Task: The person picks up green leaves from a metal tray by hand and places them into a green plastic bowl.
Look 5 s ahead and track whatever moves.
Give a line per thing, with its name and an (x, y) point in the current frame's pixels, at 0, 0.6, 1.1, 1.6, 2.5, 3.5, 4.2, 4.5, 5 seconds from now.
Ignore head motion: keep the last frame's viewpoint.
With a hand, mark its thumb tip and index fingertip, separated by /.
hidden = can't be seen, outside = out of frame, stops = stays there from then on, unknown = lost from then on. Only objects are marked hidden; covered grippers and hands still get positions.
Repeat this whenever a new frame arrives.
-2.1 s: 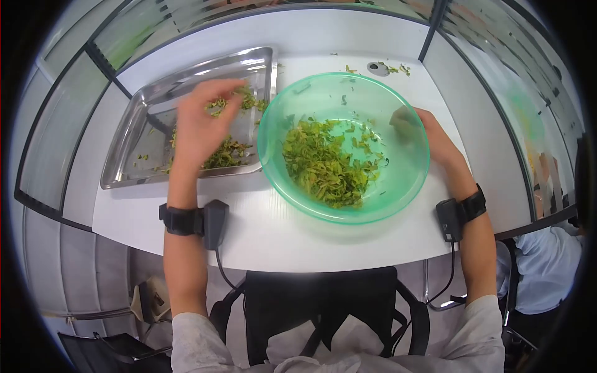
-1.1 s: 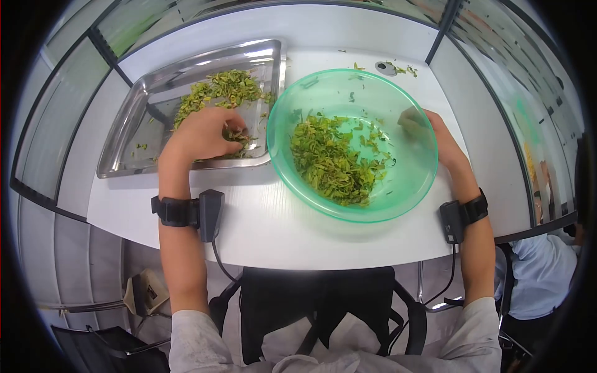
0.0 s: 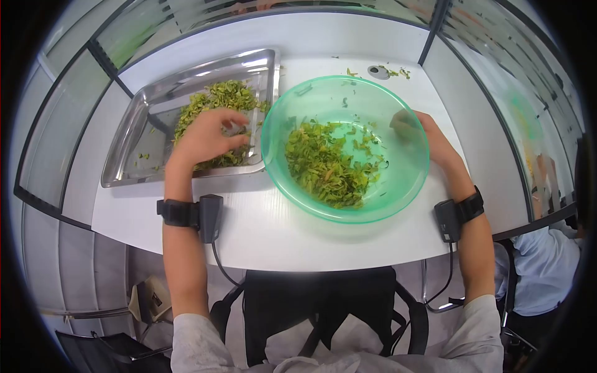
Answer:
pinch of green leaves: (246, 133) (320, 157) hidden hidden hidden hidden hidden hidden hidden
pinch of green leaves: hidden hidden hidden hidden hidden (232, 143) (219, 115) (304, 130) (311, 149)
left hand: (240, 131)/(243, 117) (302, 155)/(309, 145) (241, 114)/(243, 104) (232, 123)/(235, 115) (228, 123)/(234, 116) (226, 148)/(226, 142) (228, 124)/(232, 115) (292, 132)/(297, 123) (301, 146)/(307, 140)

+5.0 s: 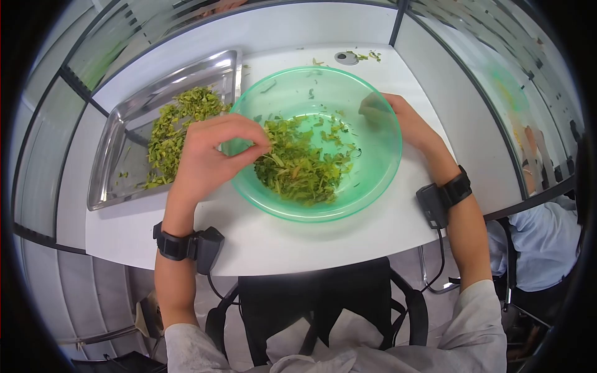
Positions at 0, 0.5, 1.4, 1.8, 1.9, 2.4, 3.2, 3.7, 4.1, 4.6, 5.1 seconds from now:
pinch of green leaves: hidden hidden (238, 124) (264, 138) (264, 134) (271, 151) (274, 153) hidden hidden hidden hidden
left hand: (260, 147)/(263, 140) (219, 126)/(219, 107) (227, 122)/(231, 106) (254, 139)/(257, 131) (255, 136)/(259, 130) (262, 146)/(264, 131) (262, 153)/(255, 146) (276, 147)/(279, 139) (274, 149)/(271, 136) (248, 133)/(248, 125) (208, 136)/(208, 109)
right hand: (365, 117)/(354, 105) (365, 114)/(358, 109) (367, 112)/(362, 112) (365, 111)/(361, 112) (366, 112)/(362, 112) (366, 113)/(361, 111) (364, 113)/(358, 109) (396, 74)/(386, 77) (377, 85)/(381, 87) (378, 85)/(379, 84) (381, 85)/(373, 81)

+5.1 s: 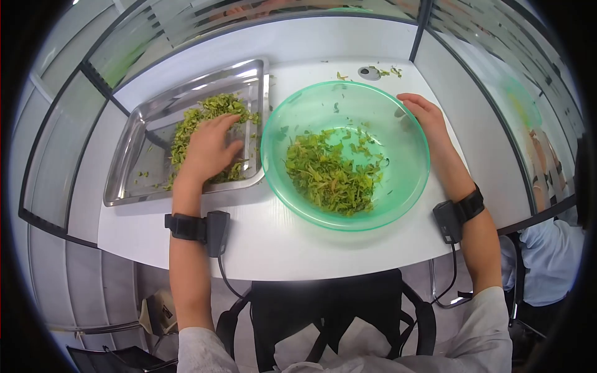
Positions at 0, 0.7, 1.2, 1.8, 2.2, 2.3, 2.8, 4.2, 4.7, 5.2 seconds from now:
pinch of green leaves: hidden (236, 138) (265, 117) (307, 148) (304, 152) (301, 157) hidden hidden hidden hidden
left hand: (236, 143)/(237, 116) (235, 139)/(240, 127) (261, 127)/(266, 116) (292, 152)/(306, 139) (299, 161)/(305, 146) (300, 161)/(300, 150) (299, 162)/(301, 157) (224, 131)/(231, 122) (204, 134)/(191, 141) (236, 135)/(239, 126)
right hand: (406, 102)/(398, 98) (386, 128)/(381, 126) (387, 132)/(380, 127) stops

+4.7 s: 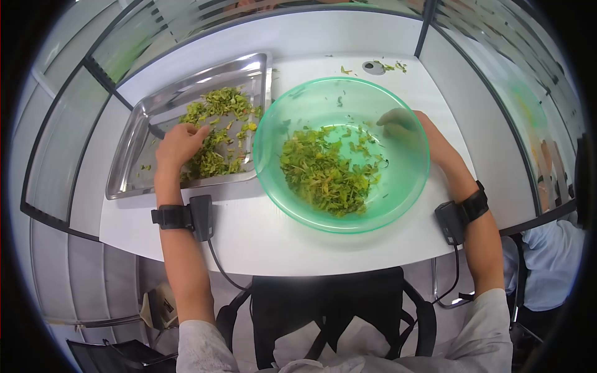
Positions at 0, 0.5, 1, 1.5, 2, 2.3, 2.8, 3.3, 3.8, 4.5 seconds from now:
pinch of green leaves: hidden hidden hidden (248, 139) (237, 105) (293, 140) (293, 141) (296, 145) hidden hidden
left hand: (206, 128)/(193, 135) (236, 129)/(240, 119) (249, 144)/(249, 131) (241, 145)/(247, 132) (231, 110)/(233, 106) (282, 142)/(291, 137) (276, 141)/(291, 135) (283, 148)/(291, 139) (228, 116)/(233, 113) (226, 136)/(235, 130)

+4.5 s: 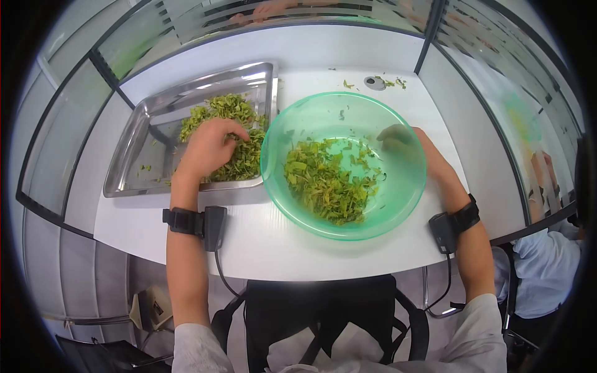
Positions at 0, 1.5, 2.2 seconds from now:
left hand: (231, 143)/(240, 137) (235, 118)/(236, 110) (235, 134)/(240, 126)

